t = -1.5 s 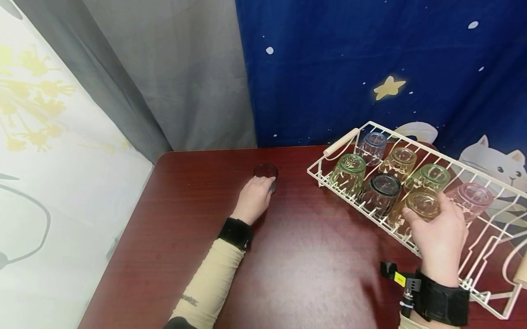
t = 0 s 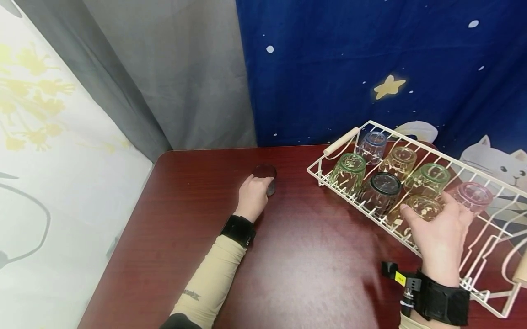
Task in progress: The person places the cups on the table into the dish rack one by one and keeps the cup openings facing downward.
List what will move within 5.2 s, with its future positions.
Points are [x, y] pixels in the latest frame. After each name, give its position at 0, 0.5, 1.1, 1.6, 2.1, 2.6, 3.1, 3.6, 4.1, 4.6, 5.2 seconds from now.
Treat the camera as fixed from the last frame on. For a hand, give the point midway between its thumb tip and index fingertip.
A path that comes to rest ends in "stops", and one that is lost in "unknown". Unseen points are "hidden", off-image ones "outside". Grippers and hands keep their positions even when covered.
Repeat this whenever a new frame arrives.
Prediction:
dark smoky purple glass cup: [265, 178] [262, 176] [275, 173] [286, 185] [294, 192] [294, 194] [299, 191] [320, 183] [383, 177] [443, 195] [485, 219]
left hand: [271, 183] [269, 175] [271, 177] [278, 190] [286, 199] [288, 199] [290, 198] [285, 195] [266, 197] [251, 208] [249, 217]
right hand: [432, 200] [400, 179] [331, 183] [314, 189] [311, 191] [312, 191] [316, 189] [338, 180] [398, 176] [456, 191] [512, 215]

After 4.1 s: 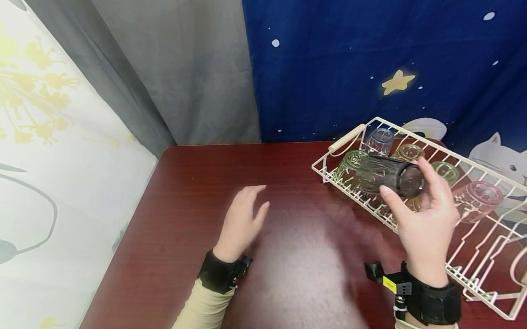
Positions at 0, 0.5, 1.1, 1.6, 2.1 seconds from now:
dark smoky purple glass cup: [390, 176] [452, 196] [496, 221] [475, 238] [460, 243]
left hand: [270, 195] [255, 205] [252, 214] [254, 217] [258, 219]
right hand: [406, 176] [466, 192] [524, 216] [498, 228] [477, 233]

